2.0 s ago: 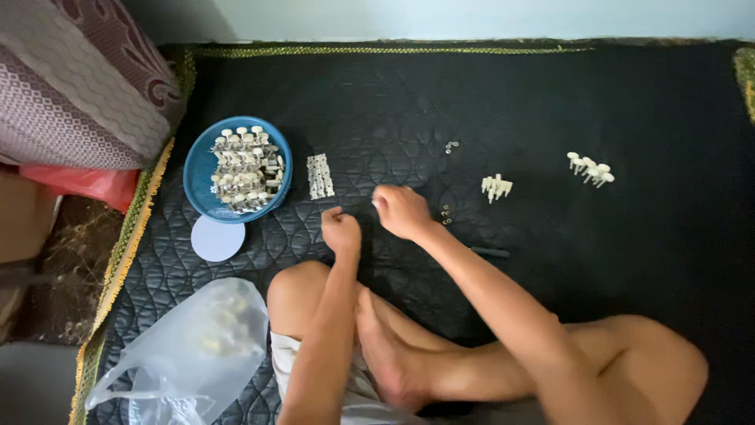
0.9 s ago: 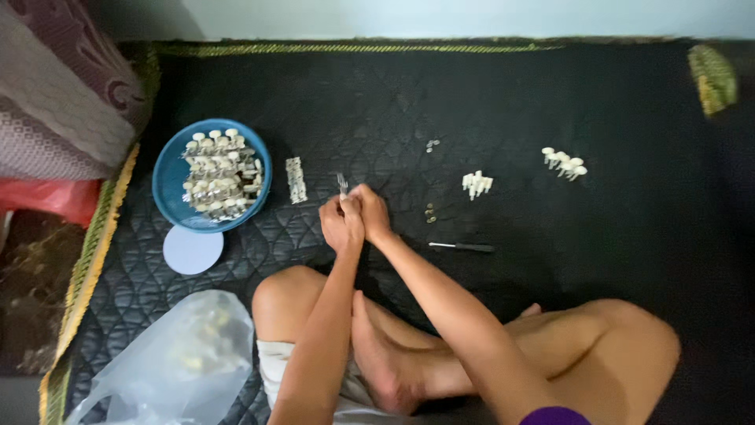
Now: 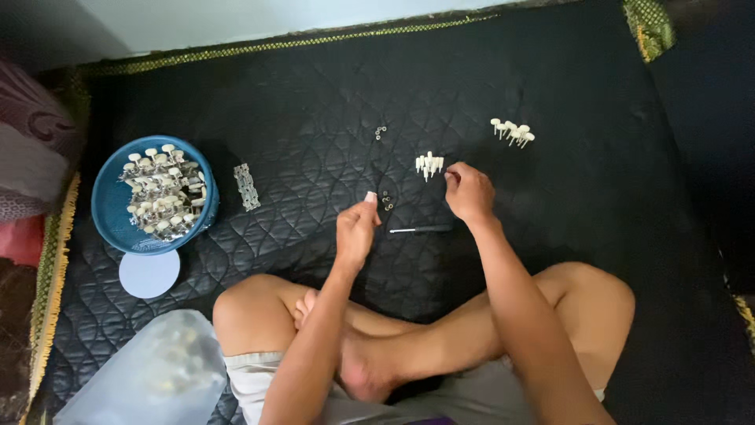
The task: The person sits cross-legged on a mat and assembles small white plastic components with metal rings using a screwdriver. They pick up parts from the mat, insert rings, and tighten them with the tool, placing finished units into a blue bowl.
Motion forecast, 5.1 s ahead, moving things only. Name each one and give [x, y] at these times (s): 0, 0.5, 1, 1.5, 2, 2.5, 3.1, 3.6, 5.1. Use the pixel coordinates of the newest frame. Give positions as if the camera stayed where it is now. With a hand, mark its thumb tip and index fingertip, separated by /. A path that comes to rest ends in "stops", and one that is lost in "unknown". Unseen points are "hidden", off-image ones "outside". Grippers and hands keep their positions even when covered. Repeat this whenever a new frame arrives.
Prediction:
white plastic tuner post: [441, 164] [441, 163] [431, 177] [386, 195] hidden hidden hidden hidden hidden
left hand: [372, 196]/[380, 219] [366, 191]/[380, 191] [374, 198]/[384, 200] [378, 200]/[379, 199] [380, 201]/[385, 199] [380, 206]/[389, 198] [383, 212]/[386, 200] [383, 211]/[388, 205] [372, 207]/[382, 200]
right hand: [446, 176]/[447, 171] [439, 172]/[445, 155] [432, 175]/[433, 166] [389, 195]/[383, 189] [388, 195]/[382, 189] [386, 197]/[379, 191] [381, 200]/[377, 196] [383, 205]/[377, 201] [392, 197]/[382, 192]

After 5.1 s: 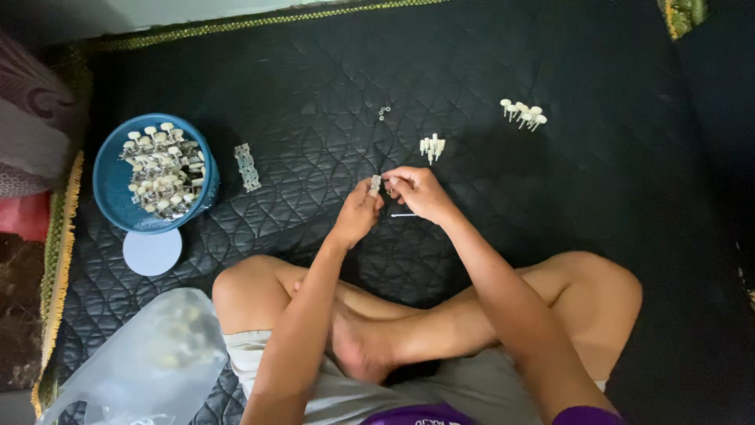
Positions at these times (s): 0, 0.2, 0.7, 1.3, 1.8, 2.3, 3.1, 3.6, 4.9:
metal tuner mounting plate: [375, 185] [377, 185] [358, 192] [363, 191] [360, 196] [364, 201] [382, 196] [378, 203] [384, 208]
tuning key with white knob: [539, 122] [539, 122] [539, 122] [539, 122] [541, 123] [457, 155] [391, 204] hidden [392, 217]
left hand: [372, 190]/[383, 184] [378, 194]/[388, 184] [359, 201]/[354, 189] [362, 206]/[353, 187] [360, 206]/[357, 188] [366, 201]/[376, 199] [378, 203]/[388, 209] [372, 199]/[382, 220] [378, 206]/[386, 224]
right hand: [393, 180]/[383, 176] [393, 183]/[383, 177] [469, 151]/[465, 147] [546, 129]/[553, 116] [540, 130]/[543, 120] [457, 158]/[456, 149] [393, 207]/[387, 205] [385, 216]/[378, 214] [399, 223]/[397, 219]

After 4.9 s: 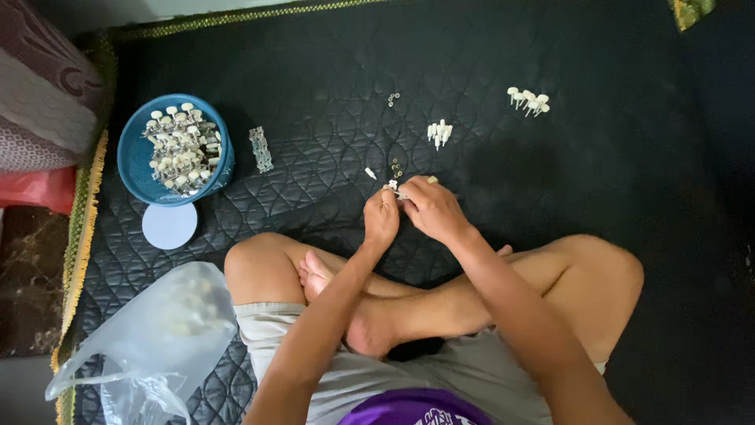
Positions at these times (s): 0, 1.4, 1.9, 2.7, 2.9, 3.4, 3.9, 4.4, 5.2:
metal tuner mounting plate: [392, 189] [353, 173] [371, 174] [380, 174] [382, 176] [387, 177] [382, 172] [380, 168] [388, 173]
tuning key with white knob: [400, 195] [362, 170] [380, 175] [391, 177] [391, 177] [398, 178] [393, 174] [390, 168] [396, 174]
small metal ring fastener: [398, 96] [398, 96] [398, 96] [398, 96] [398, 96] [398, 96] [398, 96] [397, 99] [390, 166]
left hand: [386, 186]/[394, 205] [359, 181]/[366, 179] [371, 179]/[377, 179] [381, 179]/[387, 181] [381, 180]/[389, 182] [388, 183]/[395, 179] [382, 179]/[389, 167] [378, 173]/[380, 162] [386, 180]/[393, 171]
right hand: [407, 202]/[404, 197] [366, 177]/[375, 176] [384, 169]/[378, 162] [391, 173]/[383, 170] [392, 175]/[384, 170] [393, 174]/[388, 166] [413, 137]/[400, 129] [399, 100]/[395, 95] [395, 170]/[388, 166]

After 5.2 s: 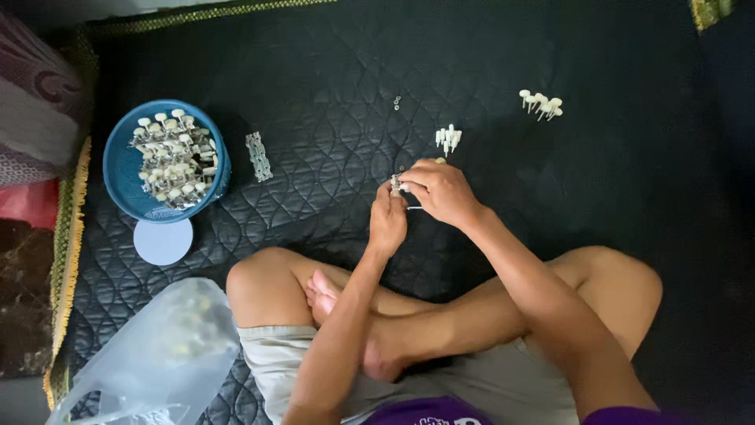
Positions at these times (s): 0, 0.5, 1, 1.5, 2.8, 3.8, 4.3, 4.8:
right hand: [404, 185]/[397, 181] [409, 185]/[401, 186] [409, 188]/[401, 187] [410, 190]/[405, 186] [411, 189]/[409, 186] [400, 187]/[397, 180] [397, 185]/[395, 176] [409, 173]/[402, 161]

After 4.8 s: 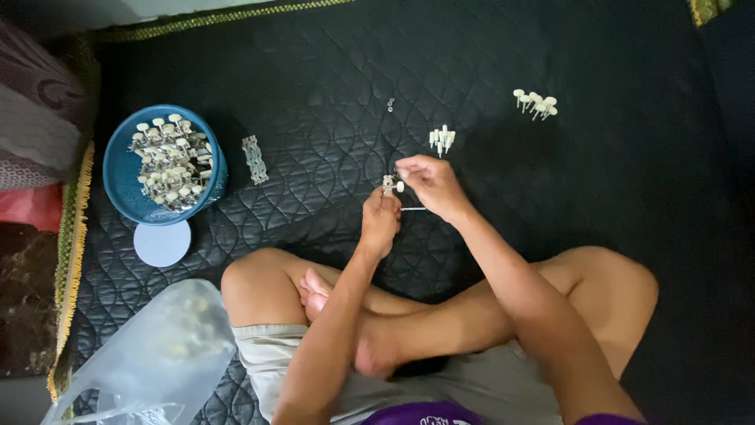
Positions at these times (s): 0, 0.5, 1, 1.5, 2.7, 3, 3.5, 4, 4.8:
white plastic tuner post: hidden hidden hidden hidden [379, 184] [377, 184] [368, 181] stops
black-handled screwdriver: [419, 209] [431, 214] [414, 191] [415, 199] [414, 196] [415, 196] [413, 201] [418, 195] [421, 197]
left hand: [387, 194]/[400, 194] [383, 199]/[393, 193] [382, 200]/[391, 192] [382, 197]/[388, 189] [382, 197]/[377, 183] [381, 197]/[371, 182] [376, 196]/[358, 177] [373, 193]/[353, 173] [371, 193]/[352, 174]
right hand: [401, 174]/[395, 162] [439, 217]/[443, 205] [430, 193]/[413, 180] [423, 191]/[416, 194] [424, 189]/[412, 193] [423, 190]/[415, 194] [416, 199]/[416, 196] [422, 191]/[420, 187] [423, 192]/[421, 187]

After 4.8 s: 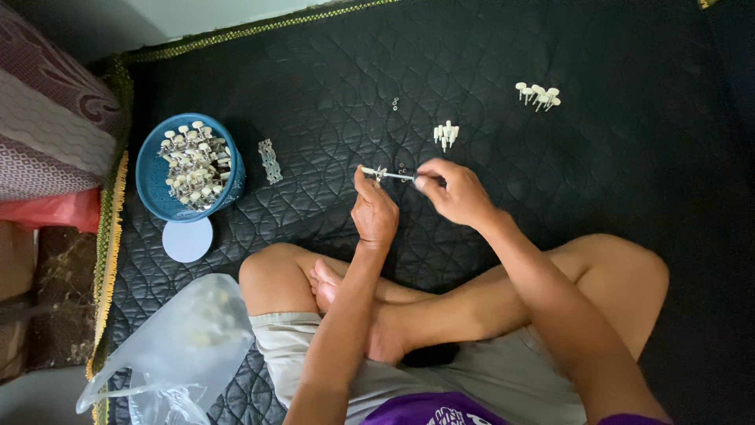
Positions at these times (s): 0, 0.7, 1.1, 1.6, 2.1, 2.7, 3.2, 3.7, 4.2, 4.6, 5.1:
small metal ring fastener: [382, 174] [380, 173] [383, 173] [380, 170] [383, 171] [382, 171] [384, 171] [385, 172] [386, 175] [379, 182] [378, 188]
black-handled screwdriver: [415, 178] [414, 180] [418, 179] [414, 180] [418, 177] [417, 177] [414, 179] [414, 183] [415, 187] [407, 194] [406, 203]
left hand: [376, 184]/[357, 167] [373, 185]/[355, 166] [376, 184]/[359, 166] [378, 184]/[359, 166] [380, 183]/[361, 166] [382, 185]/[362, 167] [382, 185]/[362, 167] [384, 185]/[364, 165] [385, 188]/[367, 169] [377, 196]/[359, 177] [374, 201]/[358, 183]
right hand: [424, 180]/[422, 176] [424, 183]/[419, 185] [428, 180]/[424, 185] [420, 188]/[420, 176] [427, 180]/[425, 181] [422, 182]/[421, 175] [424, 180]/[421, 182] [410, 189]/[416, 175] [414, 197]/[417, 182] [408, 207]/[410, 186] [405, 210]/[405, 199]

